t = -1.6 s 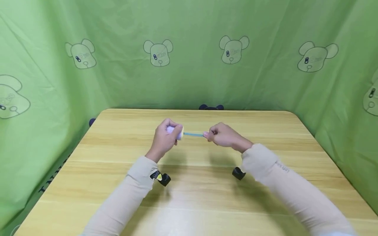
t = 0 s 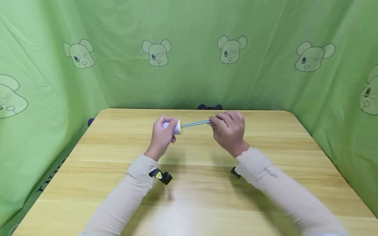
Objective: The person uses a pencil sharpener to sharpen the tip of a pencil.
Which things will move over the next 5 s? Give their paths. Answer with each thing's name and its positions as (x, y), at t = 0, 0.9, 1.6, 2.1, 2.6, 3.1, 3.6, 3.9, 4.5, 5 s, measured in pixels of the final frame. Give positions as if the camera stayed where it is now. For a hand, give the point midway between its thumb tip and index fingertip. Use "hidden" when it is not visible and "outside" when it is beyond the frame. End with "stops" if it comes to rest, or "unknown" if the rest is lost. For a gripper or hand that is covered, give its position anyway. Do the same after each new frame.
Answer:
purple pencil sharpener with yellow lid: (172, 127) (171, 133) (171, 132) (172, 131) (171, 128) (172, 132) (174, 132) (171, 131) (173, 136) (174, 133)
blue striped pencil: (204, 123) (203, 134) (200, 129) (202, 134) (203, 125) (203, 133) (205, 134) (203, 131) (204, 140) (206, 136)
left hand: (186, 121) (184, 128) (183, 125) (186, 126) (185, 122) (185, 127) (188, 128) (185, 126) (187, 130) (188, 128)
right hand: (218, 118) (213, 133) (210, 126) (210, 134) (216, 123) (216, 132) (219, 136) (219, 132) (216, 141) (220, 138)

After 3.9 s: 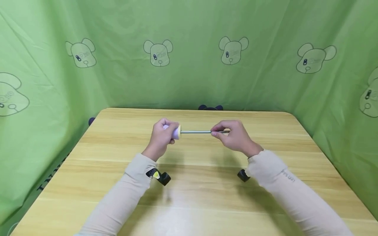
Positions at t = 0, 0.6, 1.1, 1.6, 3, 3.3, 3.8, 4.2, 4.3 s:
blue striped pencil: (204, 132) (205, 140) (208, 137) (205, 139) (207, 137) (206, 136) stops
right hand: (220, 132) (218, 142) (221, 139) (216, 141) (221, 137) (219, 138) (216, 138) (216, 133) (218, 136)

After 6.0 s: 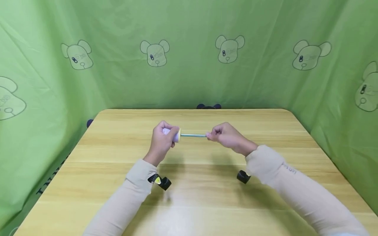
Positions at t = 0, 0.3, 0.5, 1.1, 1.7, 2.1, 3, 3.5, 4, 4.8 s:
purple pencil sharpener with yellow lid: (172, 134) (173, 134) (175, 135) (170, 134) (172, 134) (173, 134) (173, 131) (174, 132) (175, 131) (181, 137)
left hand: (186, 129) (186, 127) (187, 128) (184, 130) (185, 126) (186, 128) (186, 126) (188, 126) (190, 127) (199, 138)

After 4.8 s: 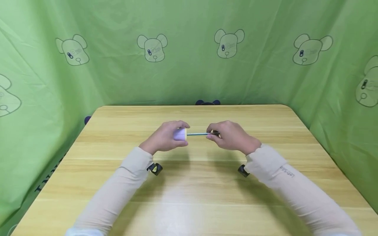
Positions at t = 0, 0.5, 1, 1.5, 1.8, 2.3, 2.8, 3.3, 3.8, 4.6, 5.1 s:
purple pencil sharpener with yellow lid: (180, 134) (183, 136) (183, 136) (180, 135) (176, 133) (177, 132) (177, 132) (173, 132) (171, 134) (170, 142) (166, 148)
blue striped pencil: (209, 134) (212, 135) (212, 135) (211, 133) (218, 131) (217, 131) (219, 130) (227, 129) (236, 130) (246, 138) (249, 151)
left hand: (198, 135) (201, 137) (201, 138) (197, 137) (194, 135) (194, 134) (195, 132) (191, 132) (187, 133) (182, 137) (178, 142)
right hand: (216, 136) (214, 138) (216, 137) (221, 135) (226, 134) (224, 133) (226, 133) (233, 132) (242, 130) (252, 134) (255, 146)

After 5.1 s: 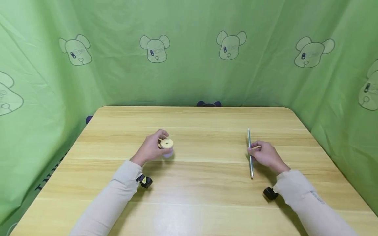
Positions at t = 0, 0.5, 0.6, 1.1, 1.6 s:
blue striped pencil: (250, 153) (251, 158) (250, 159) stops
left hand: (180, 143) (180, 147) (180, 148) (181, 150) (181, 151)
right hand: (256, 148) (256, 155) (256, 156) stops

